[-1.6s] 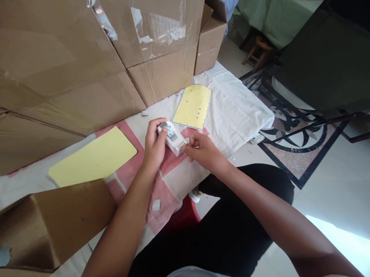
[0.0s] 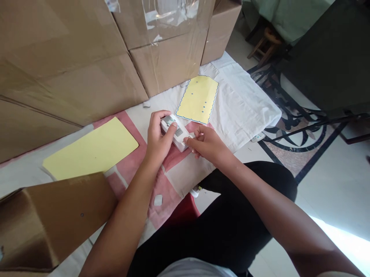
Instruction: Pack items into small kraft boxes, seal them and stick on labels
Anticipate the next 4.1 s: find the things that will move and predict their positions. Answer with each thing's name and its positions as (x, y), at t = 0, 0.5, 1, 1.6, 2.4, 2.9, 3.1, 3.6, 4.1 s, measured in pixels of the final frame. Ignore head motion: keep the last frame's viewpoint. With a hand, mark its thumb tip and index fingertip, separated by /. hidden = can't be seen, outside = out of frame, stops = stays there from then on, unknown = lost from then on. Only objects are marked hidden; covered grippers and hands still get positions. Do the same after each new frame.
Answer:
small kraft box: (52, 220) (52, 220) (52, 220) (52, 220) (52, 220) (52, 220) (52, 220) (21, 229) (30, 226)
strip of clear tape: hidden hidden hidden hidden (127, 217) outside outside hidden hidden
left hand: (175, 123)/(172, 114) (175, 123)/(172, 114) (174, 124)/(172, 114) (174, 123)/(171, 114) (132, 228)/(137, 198) outside unknown
right hand: (183, 140)/(199, 138) (184, 140)/(197, 137) (185, 145)/(196, 141) (187, 147)/(195, 142) (142, 219)/(129, 221) outside outside unknown

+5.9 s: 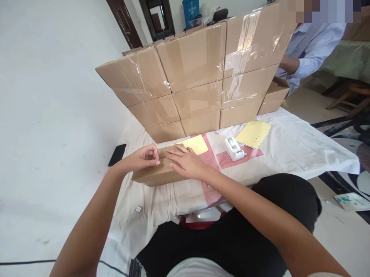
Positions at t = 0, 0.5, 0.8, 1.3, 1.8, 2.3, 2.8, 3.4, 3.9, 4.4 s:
strip of clear tape: (158, 160) (158, 159) (157, 161) (153, 162) (156, 154) (155, 157) (150, 153) (157, 156) (158, 155) (154, 154)
left hand: (161, 163)/(154, 158) (159, 161)/(152, 157) (158, 162)/(151, 159) (155, 164)/(148, 161) (158, 158)/(152, 150) (154, 159)/(149, 155) (151, 156)/(144, 153) (155, 159)/(152, 155) (155, 159)/(155, 154) (153, 157)/(148, 152)

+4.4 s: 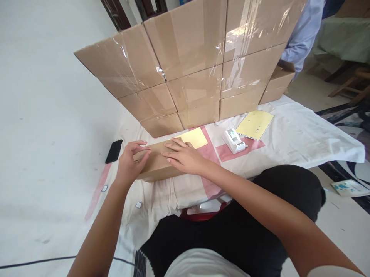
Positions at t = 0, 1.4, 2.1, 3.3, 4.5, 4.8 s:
strip of clear tape: (150, 149) (157, 156) (154, 156) (156, 166) (149, 158) (154, 160)
left hand: (149, 153)/(143, 148) (153, 171)/(153, 162) (151, 158)/(142, 156) (151, 166)/(149, 166) (144, 160)/(132, 163) (152, 162)/(138, 163)
right hand: (168, 159)/(162, 155) (168, 160)/(162, 156) (168, 159)/(162, 156) (163, 169)/(166, 171) (166, 163)/(166, 154) (165, 164)/(166, 155)

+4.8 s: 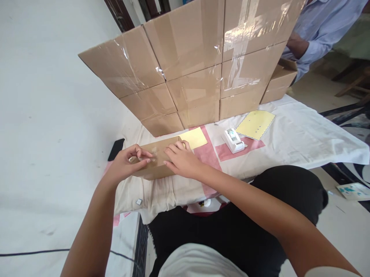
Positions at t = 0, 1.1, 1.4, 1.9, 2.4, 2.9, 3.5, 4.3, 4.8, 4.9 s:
strip of clear tape: (153, 158) (155, 153) (156, 152) (157, 152) (155, 150) (157, 150) (158, 151) (157, 151) (159, 149) (159, 149)
left hand: (151, 160)/(137, 160) (157, 157)/(151, 151) (158, 157)/(153, 153) (157, 158)/(153, 152) (157, 157)/(152, 149) (158, 156)/(154, 149) (159, 154)/(161, 143) (159, 146)/(161, 145) (160, 154)/(160, 142) (159, 151)/(160, 141)
right hand: (164, 162)/(165, 154) (164, 162)/(166, 157) (164, 162)/(166, 156) (164, 162)/(166, 156) (164, 162)/(166, 156) (164, 162)/(166, 156) (164, 162)/(166, 155) (164, 163)/(167, 156) (166, 164)/(169, 155) (171, 164)/(173, 153)

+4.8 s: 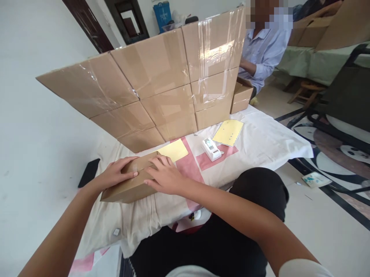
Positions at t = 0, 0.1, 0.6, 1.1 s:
left hand: (138, 172)/(139, 159) (137, 170)/(139, 158) (235, 214)/(236, 213) (243, 221)/(242, 218)
right hand: (144, 183)/(148, 172) (149, 183)/(151, 170) (210, 132)/(207, 134) (224, 153)/(223, 153)

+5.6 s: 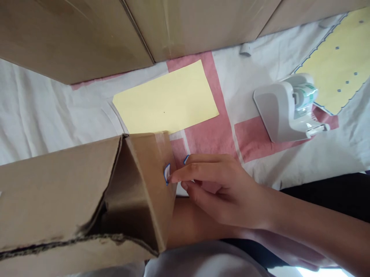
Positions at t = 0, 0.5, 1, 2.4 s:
small kraft box: (90, 204) (90, 204) (90, 204) (66, 264)
small blue-edged white label: (167, 174) (166, 174) (158, 187) (144, 217)
right hand: (189, 181)/(163, 191) (187, 187)/(165, 189) (185, 207)/(153, 198) (173, 210)/(134, 222)

